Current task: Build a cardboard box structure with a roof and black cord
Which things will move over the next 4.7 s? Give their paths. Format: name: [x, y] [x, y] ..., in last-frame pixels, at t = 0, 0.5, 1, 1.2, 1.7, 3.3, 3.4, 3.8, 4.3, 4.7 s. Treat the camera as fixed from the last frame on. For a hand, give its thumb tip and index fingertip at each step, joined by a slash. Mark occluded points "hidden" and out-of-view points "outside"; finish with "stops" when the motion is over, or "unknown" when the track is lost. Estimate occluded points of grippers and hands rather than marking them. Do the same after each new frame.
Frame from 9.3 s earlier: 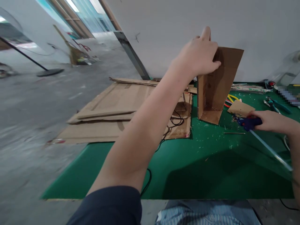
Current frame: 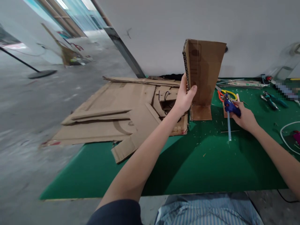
blue hot glue gun: [231, 107] [226, 99] [226, 97] [238, 100] stops
right hand: [232, 113]/[233, 103] [233, 107]/[233, 96] [229, 100]/[231, 95] [214, 97]/[215, 97] [210, 98]/[212, 100] [209, 102]/[211, 103] [209, 103]/[211, 103] [211, 103]/[212, 104] [211, 94]/[210, 95] [210, 89]/[212, 92]

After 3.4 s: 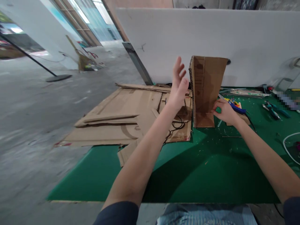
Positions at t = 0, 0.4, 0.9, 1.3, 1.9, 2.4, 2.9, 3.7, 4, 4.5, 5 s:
left hand: [182, 73]/[184, 51] [208, 54]/[210, 57] [210, 48]/[208, 60] [209, 52]/[207, 60] [204, 50]/[204, 60] [204, 59]/[204, 58] [204, 63]/[211, 65] [201, 67]/[209, 69] [199, 67]/[208, 66] [200, 67]/[208, 69] [200, 69]/[209, 68]
right hand: [213, 110]/[215, 111] [214, 111]/[215, 112] [214, 103]/[213, 103] [214, 98]/[215, 101] [212, 100]/[215, 104] [211, 101]/[214, 103] [211, 104]/[212, 104] [213, 102]/[214, 102] [215, 102]/[215, 101] [212, 100]/[213, 104] [214, 100]/[214, 99]

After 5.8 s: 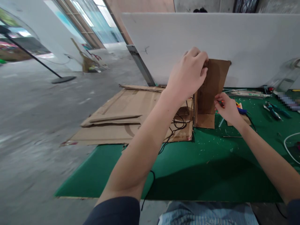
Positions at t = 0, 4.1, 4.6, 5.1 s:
small cardboard box with black cord: [183, 109] [142, 118] [279, 65] hidden
left hand: [204, 71]/[212, 69] [208, 136]/[209, 128] [211, 133]/[209, 131] [215, 136]/[209, 133]
right hand: [215, 102]/[214, 99] [151, 113]/[143, 110] [289, 55]/[283, 45] unknown

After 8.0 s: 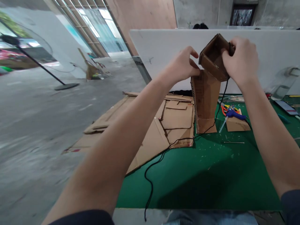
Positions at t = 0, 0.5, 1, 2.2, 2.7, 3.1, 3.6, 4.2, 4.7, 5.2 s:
small cardboard box with black cord: [216, 58] [214, 59] [212, 60] [210, 73] [210, 79] [215, 77] stops
left hand: [199, 74]/[199, 59] [198, 74]/[200, 61] [196, 75]/[196, 59] [199, 62]/[204, 53] [201, 76]/[203, 66] [201, 73]/[203, 66] [198, 73]/[200, 67] [201, 73]/[202, 67] [202, 72]/[204, 65] [202, 71]/[202, 63]
right hand: [226, 50]/[225, 54] [223, 49]/[221, 49] [220, 50]/[217, 50] [214, 61]/[211, 64] [215, 71]/[209, 69] [205, 94]/[202, 89] [198, 90]/[196, 89] [202, 90]/[197, 93] [202, 90]/[200, 95] [241, 86]/[230, 91]

